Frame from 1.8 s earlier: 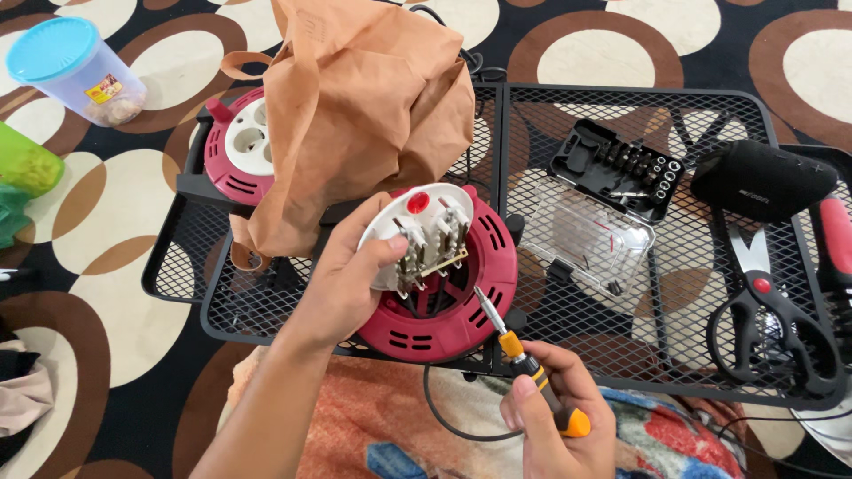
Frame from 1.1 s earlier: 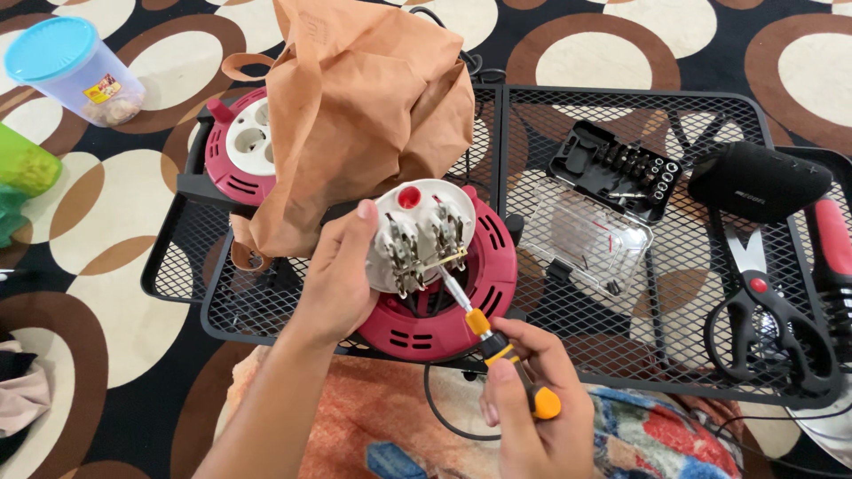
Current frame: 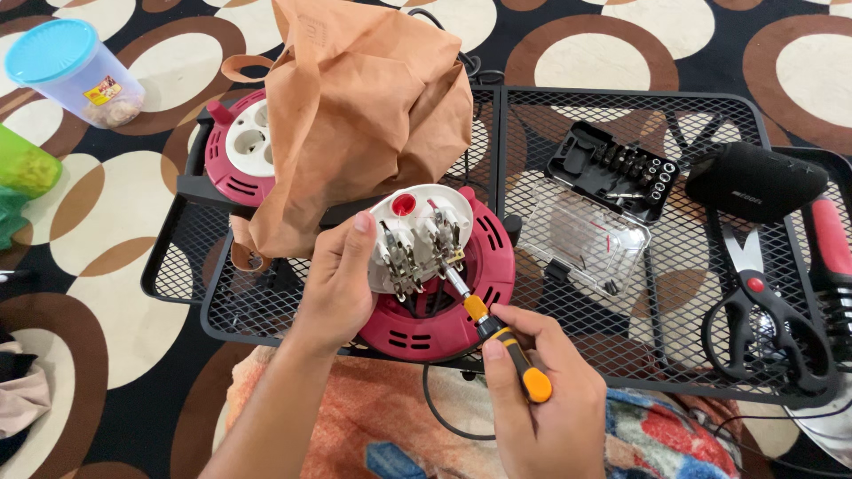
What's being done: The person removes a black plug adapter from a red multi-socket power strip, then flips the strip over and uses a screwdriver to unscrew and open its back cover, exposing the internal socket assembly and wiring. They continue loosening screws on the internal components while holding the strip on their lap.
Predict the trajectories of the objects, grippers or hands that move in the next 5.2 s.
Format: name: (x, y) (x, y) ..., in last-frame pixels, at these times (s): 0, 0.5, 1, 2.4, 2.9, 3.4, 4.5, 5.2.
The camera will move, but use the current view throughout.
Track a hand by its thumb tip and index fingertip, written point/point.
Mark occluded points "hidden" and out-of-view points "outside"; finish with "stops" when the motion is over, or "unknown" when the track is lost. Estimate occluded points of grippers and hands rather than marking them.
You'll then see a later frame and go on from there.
black and orange screwdriver: (489, 327) (485, 323) (482, 305) (496, 334) (842, 219) (835, 168) (648, 267) (483, 344)
left hand: (363, 216)/(414, 214) (371, 223)/(413, 227) (377, 217)/(417, 226) (349, 231)/(397, 213) (350, 223)/(398, 208) (353, 221)/(400, 208) (346, 221)/(396, 207) (359, 232)/(408, 222)
right hand: (494, 342)/(502, 313) (482, 340)/(496, 309) (497, 354)/(484, 306) (512, 344)/(497, 329) (734, 236)/(776, 203) (734, 215)/(785, 185) (627, 289)/(659, 241) (479, 363)/(485, 321)

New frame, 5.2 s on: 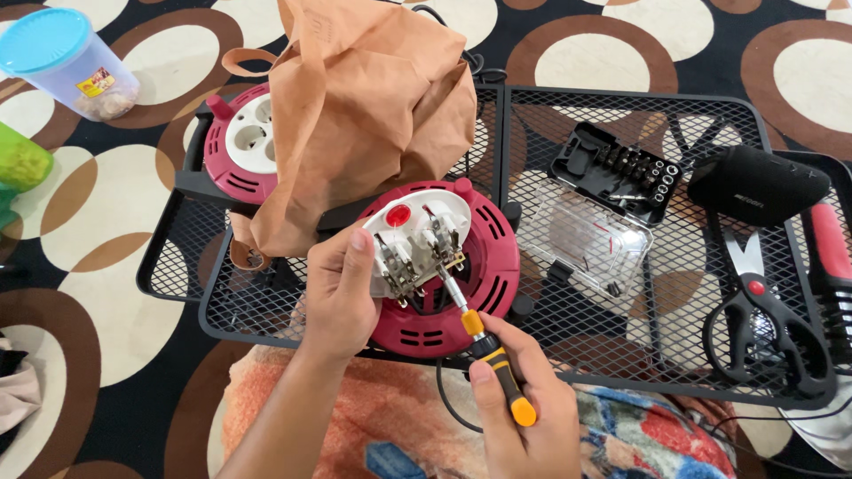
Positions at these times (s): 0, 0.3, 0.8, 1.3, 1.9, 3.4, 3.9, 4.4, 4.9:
black and orange screwdriver: (483, 345) (482, 343) (491, 339) (487, 339) (486, 336) (489, 323) (490, 323) (464, 373) (458, 355)
left hand: (360, 231)/(409, 221) (361, 233)/(408, 226) (359, 237)/(407, 227) (364, 236)/(409, 228) (373, 236)/(415, 226) (368, 229)/(413, 224) (365, 229)/(410, 211) (338, 223)/(391, 209) (334, 218)/(385, 210)
right hand: (479, 363)/(485, 321) (481, 364)/(486, 322) (502, 353)/(477, 323) (486, 361)/(484, 321) (479, 354)/(481, 311) (477, 347)/(488, 287) (492, 391)/(488, 306) (469, 408)/(468, 351) (457, 386)/(464, 335)

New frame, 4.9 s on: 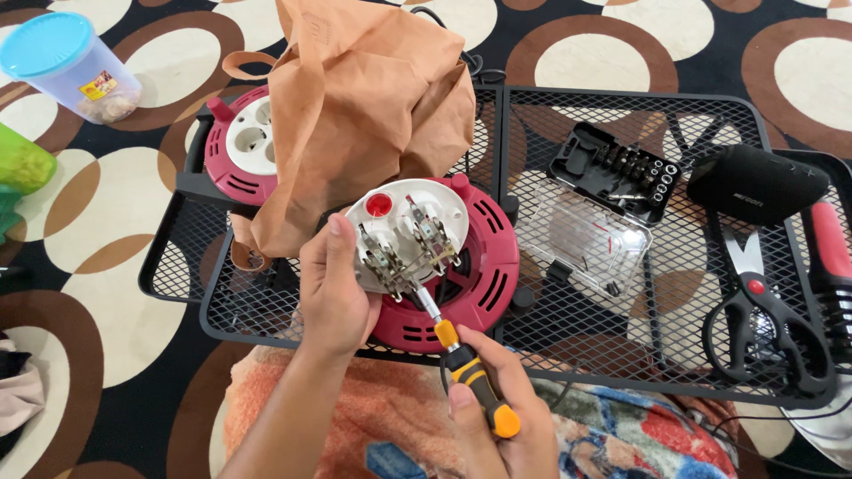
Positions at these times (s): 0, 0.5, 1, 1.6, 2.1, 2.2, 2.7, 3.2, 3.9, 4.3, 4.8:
black and orange screwdriver: (458, 355) (453, 351) (449, 350) (437, 353) (442, 348) (442, 345) (460, 333) (492, 337) stops
left hand: (334, 220)/(385, 211) (334, 221)/(384, 208) (336, 220)/(385, 206) (338, 222)/(387, 205) (343, 222)/(394, 210) (344, 221)/(395, 210) (357, 215)/(403, 217) (336, 219)/(386, 208) (344, 224)/(396, 216) stops
right hand: (457, 386)/(464, 335) (451, 381)/(462, 331) (448, 380)/(459, 330) (445, 396)/(443, 325) (460, 397)/(445, 316) (448, 379)/(443, 312) (477, 372)/(454, 311) (483, 357)/(493, 303) (500, 348)/(483, 313) (502, 346)/(480, 308) (511, 343)/(482, 307)

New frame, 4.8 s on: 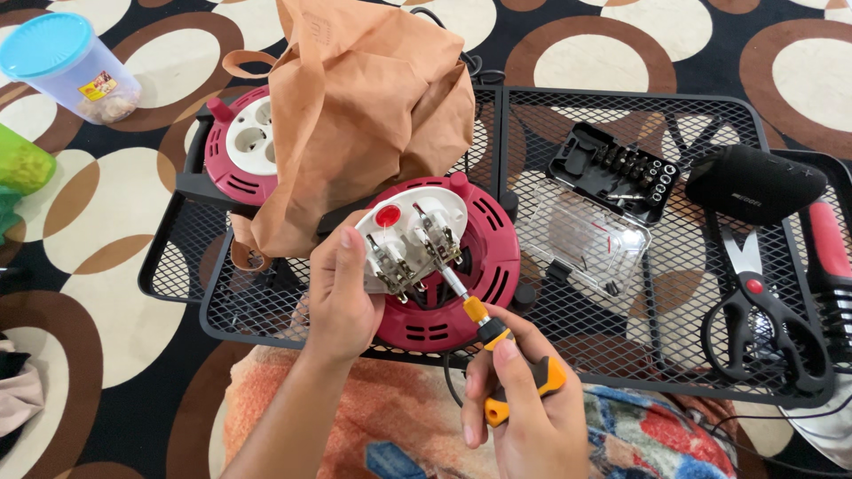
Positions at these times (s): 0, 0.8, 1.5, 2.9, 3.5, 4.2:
black and orange screwdriver: (491, 330) (491, 330) (495, 329) (481, 316) (506, 335) (462, 347)
left hand: (347, 229)/(399, 214) (342, 229)/(396, 211) (340, 235)/(396, 211) (344, 223)/(397, 211) (366, 223)/(417, 219) (343, 221)/(396, 209)
right hand: (510, 342)/(481, 307) (509, 343)/(479, 312) (522, 336)/(484, 308) (476, 335)/(471, 292) (498, 356)/(500, 302) (458, 367)/(465, 320)

